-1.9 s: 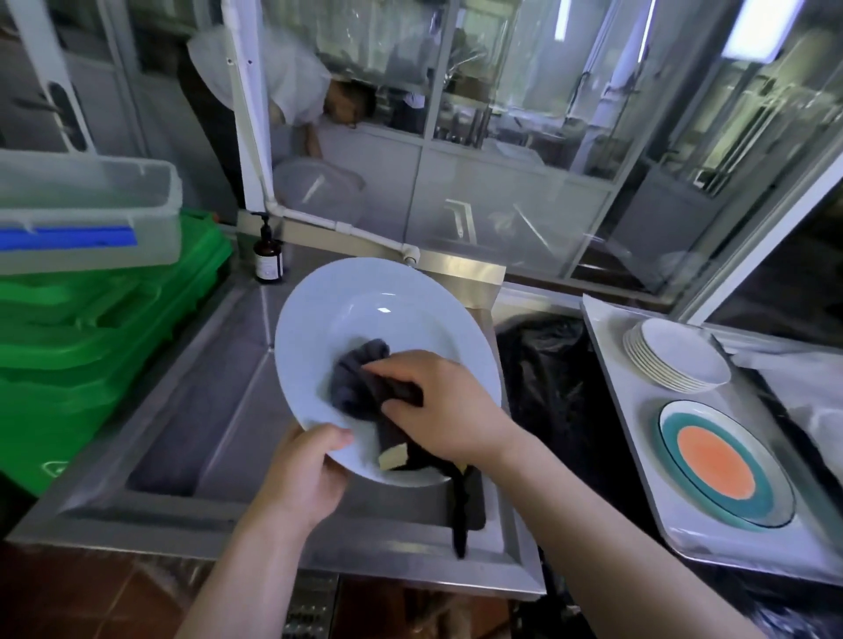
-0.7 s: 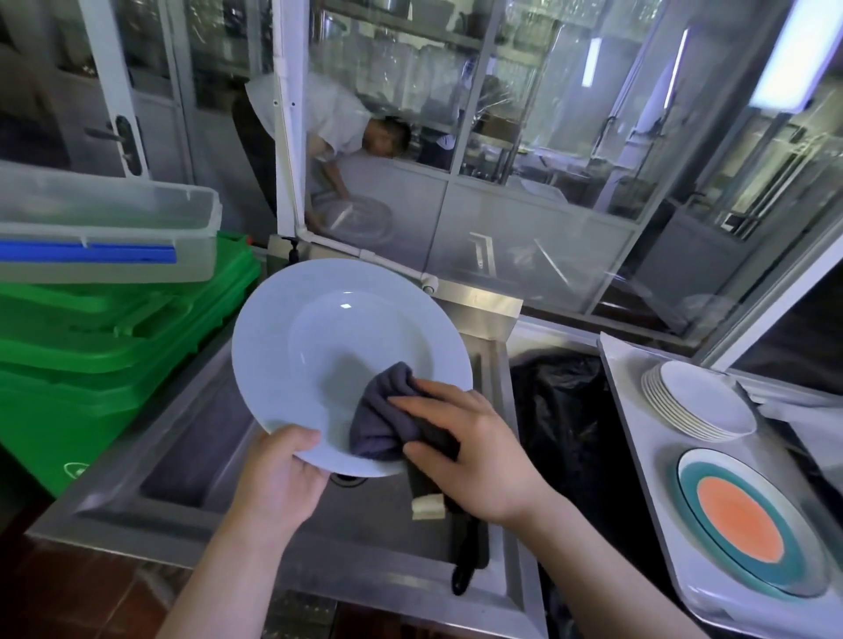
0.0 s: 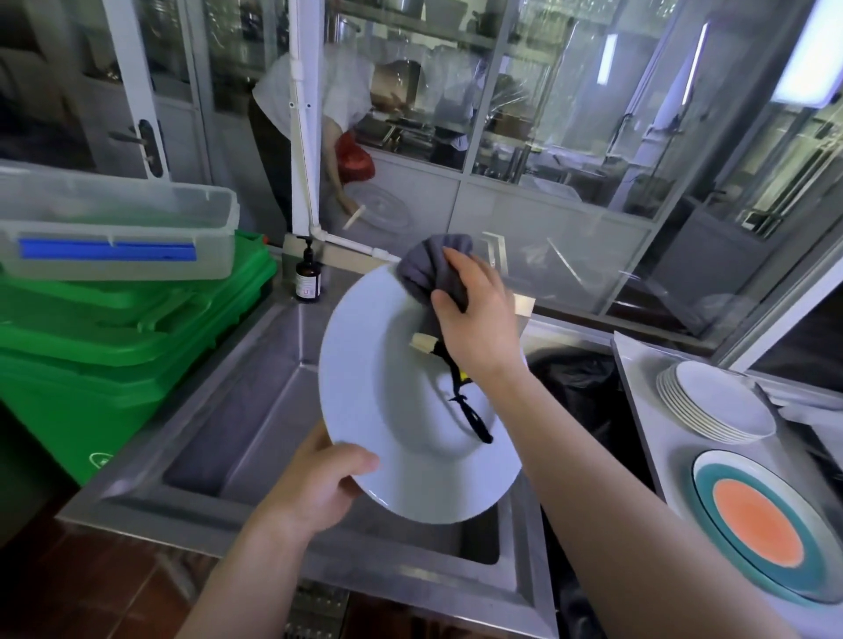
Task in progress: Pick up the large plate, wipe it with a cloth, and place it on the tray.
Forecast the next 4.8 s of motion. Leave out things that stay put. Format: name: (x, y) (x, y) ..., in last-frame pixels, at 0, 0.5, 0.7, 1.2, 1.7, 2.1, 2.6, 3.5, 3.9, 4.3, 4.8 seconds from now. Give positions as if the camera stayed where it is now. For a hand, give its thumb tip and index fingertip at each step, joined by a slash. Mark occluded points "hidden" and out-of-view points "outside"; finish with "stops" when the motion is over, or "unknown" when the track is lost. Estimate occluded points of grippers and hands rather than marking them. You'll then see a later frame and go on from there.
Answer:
large pale blue plate: (424, 391) (418, 390) (407, 385) (416, 386) (411, 383) (392, 372) (458, 339) (487, 361) (445, 350) (399, 334) (387, 342)
dark grey cloth: (435, 279) (327, 370) (344, 390) (356, 392) (378, 427) (452, 401) (450, 385) (538, 447) (564, 401) (505, 363) (482, 378)
left hand: (372, 463)/(397, 404) (368, 451)/(388, 394) (362, 450)/(390, 398) (319, 408)/(392, 374) (336, 391)/(379, 377) (355, 406)/(371, 375) (424, 416)/(454, 349) (368, 331)/(404, 346) (358, 319)/(375, 315) (349, 327)/(349, 313) (344, 344)/(344, 333)
right hand: (438, 291)/(446, 250) (353, 394)/(330, 347) (373, 407)/(344, 366) (379, 415)/(342, 370) (415, 429)/(358, 413) (469, 417)/(438, 378) (472, 320)/(445, 324) (586, 369)/(536, 336) (571, 346)/(565, 336) (479, 383)/(508, 336) (476, 390)/(483, 345)

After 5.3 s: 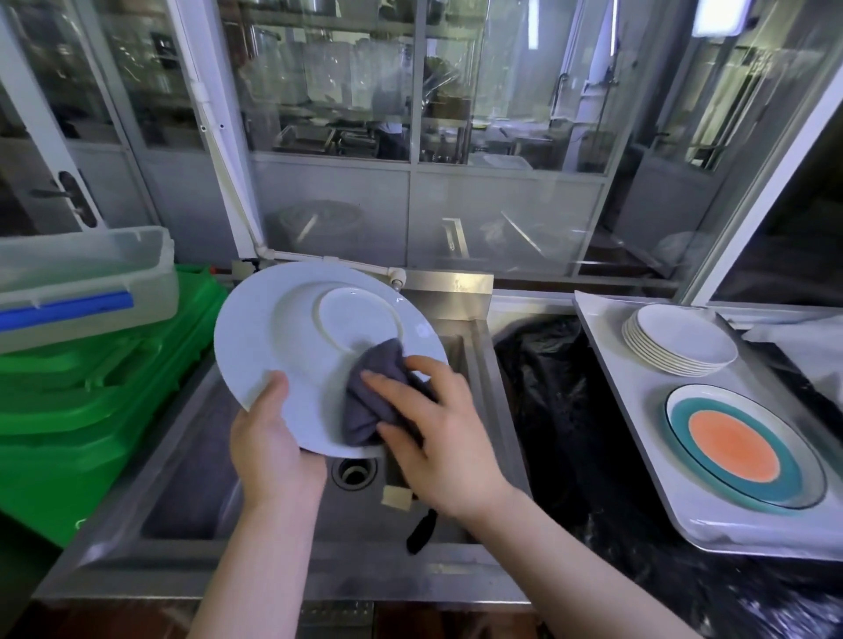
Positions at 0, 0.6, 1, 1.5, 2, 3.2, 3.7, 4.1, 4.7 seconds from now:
large pale blue plate: (331, 358) (345, 378) (340, 387) (374, 416) (368, 417) (349, 402) (321, 386) (361, 358) (385, 344)
dark grey cloth: (381, 395) (437, 331) (441, 328) (296, 342) (379, 300) (391, 359) (468, 424) (480, 404) (526, 288)
left hand: (282, 370)/(290, 353) (266, 389)/(284, 361) (269, 404)/(280, 374) (324, 409)/(330, 398) (320, 415)/(338, 408) (296, 400)/(301, 389) (240, 401)/(258, 373) (279, 389)/(304, 362) (283, 314)/(309, 310)
right hand: (388, 419)/(373, 371) (437, 343)/(431, 304) (439, 320)/(431, 295) (302, 361)/(268, 322) (376, 307)/(367, 271) (412, 361)/(375, 336) (470, 378)/(456, 365) (457, 342)/(441, 339) (512, 258)/(512, 261)

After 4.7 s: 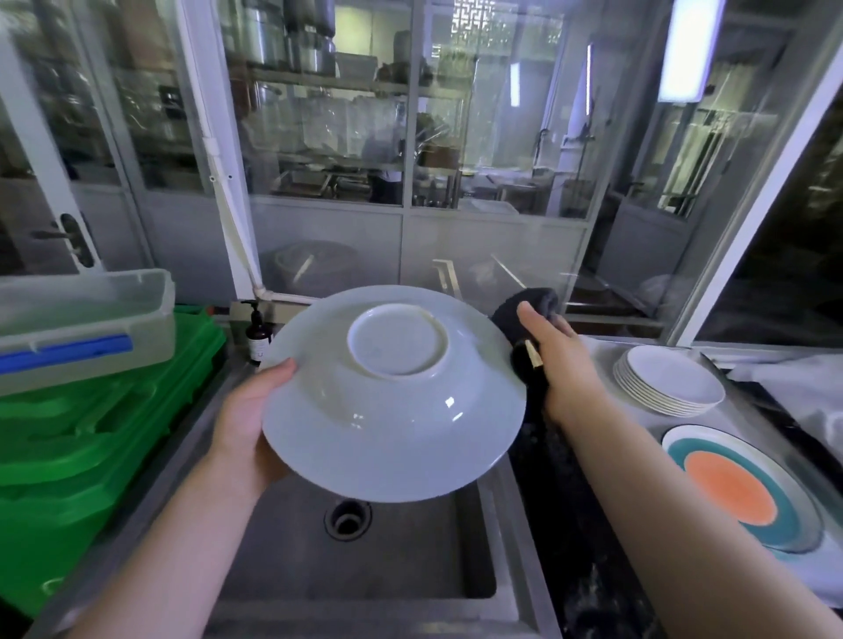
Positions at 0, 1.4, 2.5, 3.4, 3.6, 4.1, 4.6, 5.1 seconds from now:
large pale blue plate: (394, 391) (402, 371) (454, 360) (439, 377) (420, 390) (433, 426) (404, 417) (369, 446)
dark grey cloth: (527, 336) (472, 464) (467, 469) (425, 415) (440, 415) (401, 393) (433, 351) (507, 490)
left hand: (295, 361)/(322, 359) (319, 378)/(334, 359) (380, 385)/(376, 343) (413, 389)/(438, 391) (384, 410)/(408, 385) (376, 456)/(408, 434) (355, 464)/(375, 428) (328, 486)/(342, 448)
right hand: (513, 308)/(512, 310) (516, 354)/(454, 365) (481, 401)/(485, 360) (409, 452)/(419, 368) (446, 427)/(427, 397) (415, 405)/(394, 368) (437, 362)/(425, 327) (510, 500)/(506, 461)

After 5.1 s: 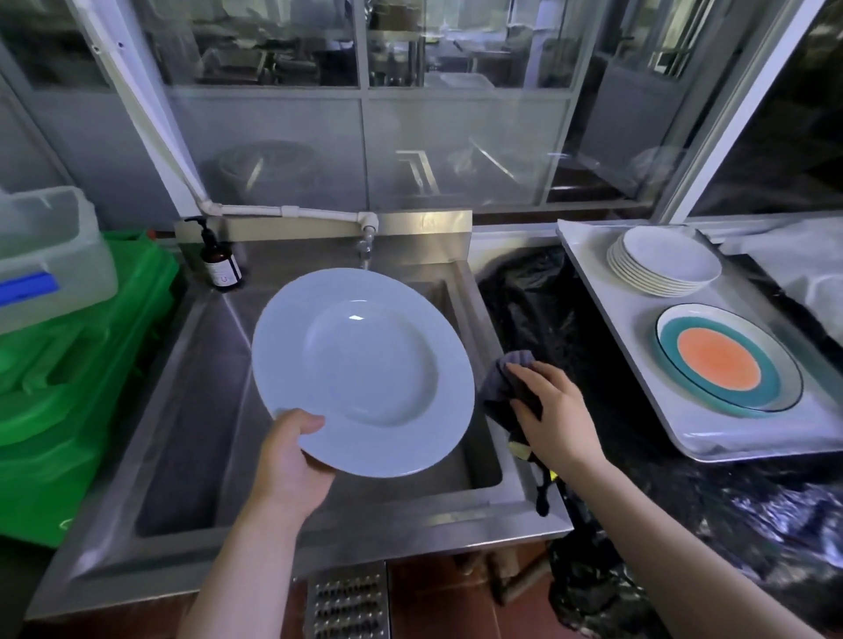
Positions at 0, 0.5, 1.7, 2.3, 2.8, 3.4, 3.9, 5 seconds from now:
large pale blue plate: (364, 372) (378, 410) (735, 397) (746, 373) (733, 354) (728, 358) (728, 359) (810, 341)
dark grey cloth: (511, 393) (506, 486) (499, 475) (499, 475) (499, 475) (499, 475) (499, 475) hidden
left hand: (324, 418)/(332, 379) (332, 450)/(344, 413) (681, 404)/(666, 370) (684, 373)/(677, 358) (689, 368)/(677, 360) (692, 375)/(680, 366) (688, 350)/(638, 330) (749, 319)/(763, 284)
right hand: (517, 404)/(510, 366) (501, 504)/(501, 463) (818, 428)/(801, 400) (815, 392)/(816, 374) (767, 355)/(785, 343) (762, 366)/(777, 346) (760, 357)/(780, 332) outside

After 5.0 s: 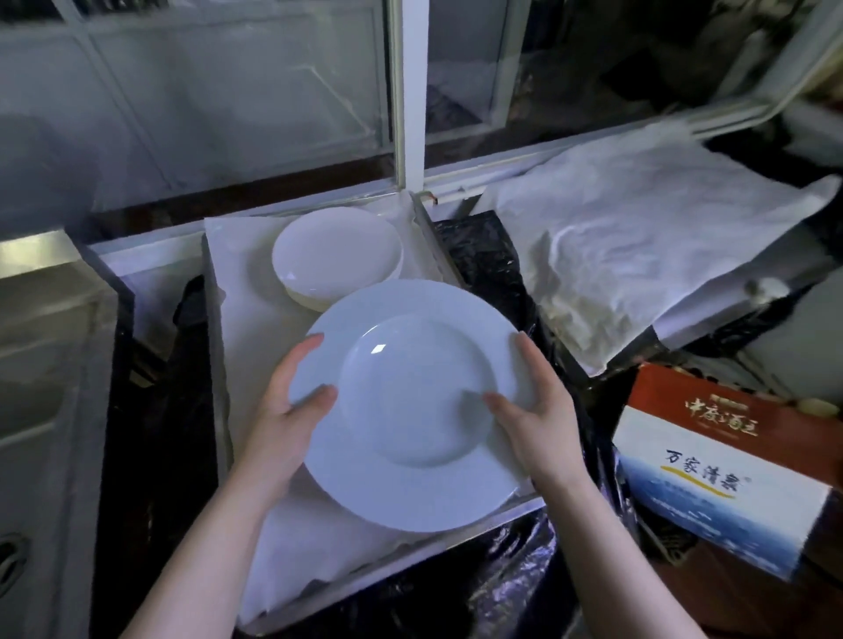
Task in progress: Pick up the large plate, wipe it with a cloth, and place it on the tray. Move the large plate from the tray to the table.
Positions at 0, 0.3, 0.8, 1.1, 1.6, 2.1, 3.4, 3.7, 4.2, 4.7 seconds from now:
large pale blue plate: (414, 402) (493, 512) hidden hidden hidden hidden hidden hidden hidden hidden
left hand: (330, 385)/(321, 335) (400, 447)/(402, 396) unknown
right hand: (484, 396)/(512, 333) (602, 539)/(675, 468) unknown

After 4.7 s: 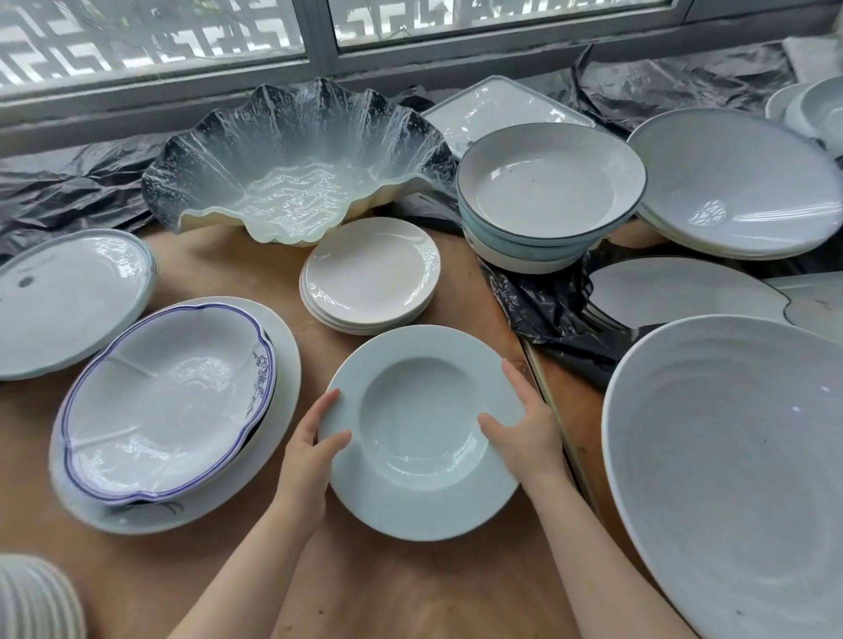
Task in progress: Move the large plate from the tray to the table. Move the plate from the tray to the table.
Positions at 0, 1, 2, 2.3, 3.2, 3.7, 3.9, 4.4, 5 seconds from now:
left hand: (352, 437)/(341, 391) (317, 479)/(322, 426) unknown
right hand: (483, 418)/(503, 362) (448, 409)/(447, 365) unknown

